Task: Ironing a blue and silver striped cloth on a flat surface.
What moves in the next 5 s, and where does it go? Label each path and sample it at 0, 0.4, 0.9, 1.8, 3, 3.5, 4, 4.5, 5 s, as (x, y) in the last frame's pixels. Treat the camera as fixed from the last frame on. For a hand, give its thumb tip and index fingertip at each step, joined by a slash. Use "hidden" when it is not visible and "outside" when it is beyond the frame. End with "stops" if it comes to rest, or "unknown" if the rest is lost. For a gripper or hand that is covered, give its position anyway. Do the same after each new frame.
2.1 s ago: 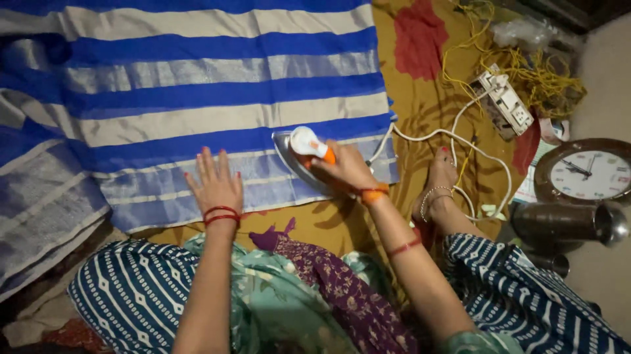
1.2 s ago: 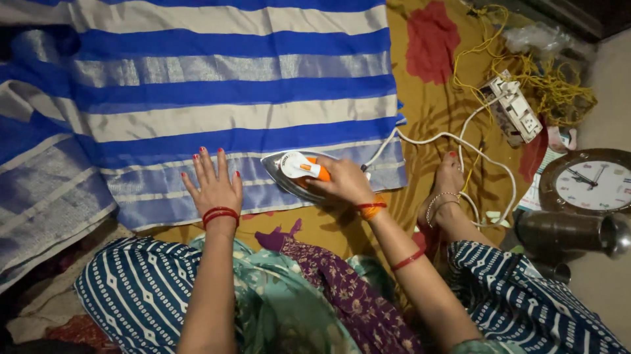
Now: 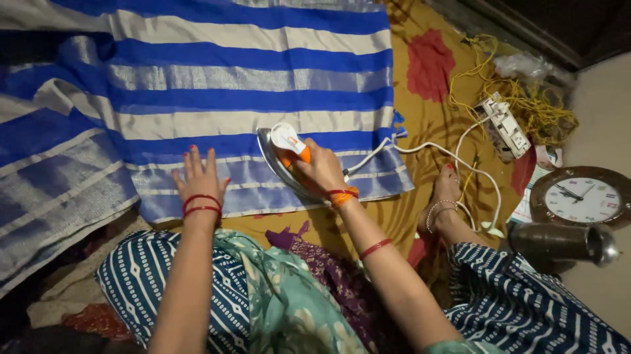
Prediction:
orange and white electric iron: (293, 157) (298, 180) (320, 156) (340, 159) (406, 62) (413, 23) (457, 64) (481, 34) (481, 51)
left hand: (229, 180)/(209, 148) (255, 187)/(244, 154) (256, 189)/(240, 155) (251, 191)/(241, 162) (333, 145)/(323, 116) (324, 150)/(315, 124) (322, 151)/(311, 124) (318, 152)/(305, 127) (319, 151)/(306, 126)
right hand: (296, 161)/(306, 148) (304, 191)/(304, 173) (325, 154)/(336, 146) (336, 157)/(346, 152) (387, 89)/(389, 72) (382, 37)/(394, 29) (425, 85)/(429, 72) (458, 55)/(471, 51) (441, 80)/(451, 72)

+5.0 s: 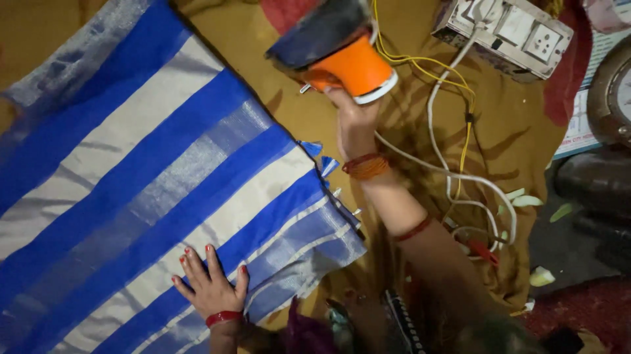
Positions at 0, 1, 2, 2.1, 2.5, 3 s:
orange and white electric iron: (337, 54) (298, 131) stops
blue and silver striped cloth: (153, 202) (153, 202) (153, 202) (153, 202) (128, 193) (127, 197)
left hand: (241, 264)/(207, 246) (233, 287)/(204, 268) (232, 348)/(212, 334) (229, 348)/(209, 333) (220, 345)/(211, 338) (221, 332)/(222, 317)
right hand: (330, 89)/(342, 60) (315, 232)/(320, 215) outside outside (227, 353)/(218, 347) (218, 352)/(214, 342)

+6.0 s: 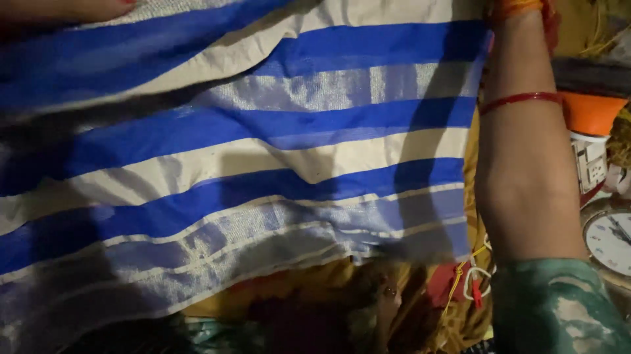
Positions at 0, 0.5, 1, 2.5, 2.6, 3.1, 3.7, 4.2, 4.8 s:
blue and silver striped cloth: hidden hidden (253, 132) (178, 178) (172, 174) (165, 181) (159, 179) (184, 215) (202, 206)

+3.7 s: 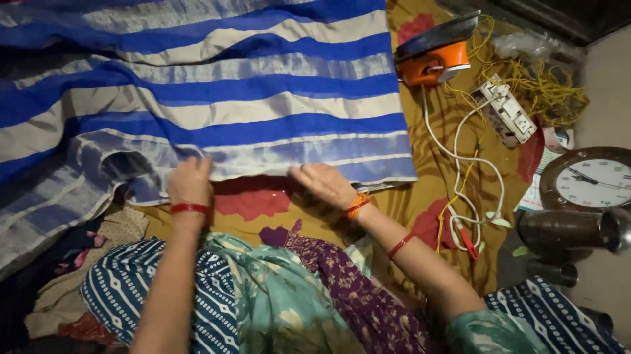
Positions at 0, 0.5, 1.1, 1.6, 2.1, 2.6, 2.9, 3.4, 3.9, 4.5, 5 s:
blue and silver striped cloth: (212, 96) (225, 112) (234, 119) (223, 115) (191, 97) (171, 91) (175, 89) (179, 83) (186, 86) (181, 93) (168, 81)
left hand: (205, 173)/(209, 164) (205, 204)/(209, 200) (222, 205)/(211, 203) (206, 196)/(200, 196) (194, 129)/(174, 91) (197, 127)/(154, 74) (198, 127)/(149, 76) (190, 120)/(131, 74) (190, 123)/(131, 77) (152, 113)/(109, 83) (121, 106)/(111, 80)
right hand: (311, 176)/(298, 166) (341, 196)/(339, 188) (373, 200)/(378, 192) (319, 163)/(317, 155) (207, 157)/(201, 149) outside outside outside outside outside unknown

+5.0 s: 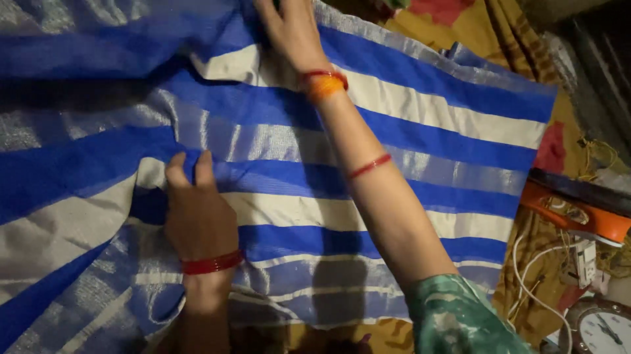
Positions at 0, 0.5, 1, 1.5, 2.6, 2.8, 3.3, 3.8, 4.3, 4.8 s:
blue and silver striped cloth: (271, 169) (282, 172) (286, 174) (286, 174) (277, 176) (280, 178) (272, 163) (274, 166) (280, 169) (270, 162)
left hand: (210, 189)/(206, 156) (210, 194)/(197, 156) (268, 195)/(255, 157) (266, 191)/(244, 151) (288, 243)/(284, 207) (313, 312)/(307, 283) (252, 311)/(254, 305) (327, 261)/(327, 253) (301, 288)/(305, 286) (290, 286)/(279, 268)

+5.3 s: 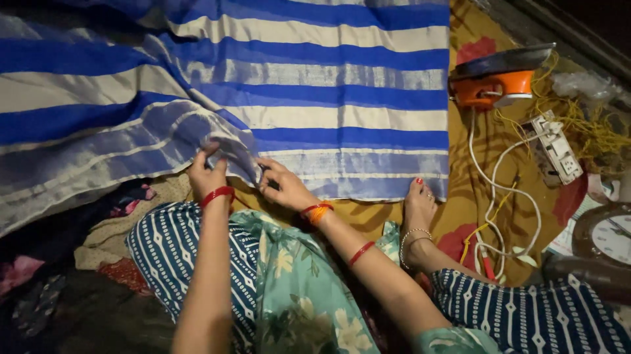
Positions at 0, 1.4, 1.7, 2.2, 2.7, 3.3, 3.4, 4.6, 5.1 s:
orange and white electric iron: (495, 81) (495, 81) (495, 81) (512, 60) (386, 94) (293, 131) (290, 120) (282, 134) (280, 132)
blue and silver striped cloth: (242, 100) (275, 93) (280, 99) stops
left hand: (225, 162)/(212, 147) (282, 163)/(275, 135) (278, 149)/(260, 123) (279, 149)/(264, 124) (271, 158)/(256, 132) (266, 162)/(253, 115) (267, 163)/(254, 115) (239, 129)/(246, 106) (246, 127)/(252, 100)
right hand: (264, 190)/(265, 187) (400, 144)/(420, 131) (453, 120)/(480, 119) (519, 66)/(526, 65) (388, 96)/(386, 96) (294, 129)/(304, 125) (292, 119)/(303, 118) (280, 136)/(289, 125) (274, 132)/(288, 124)

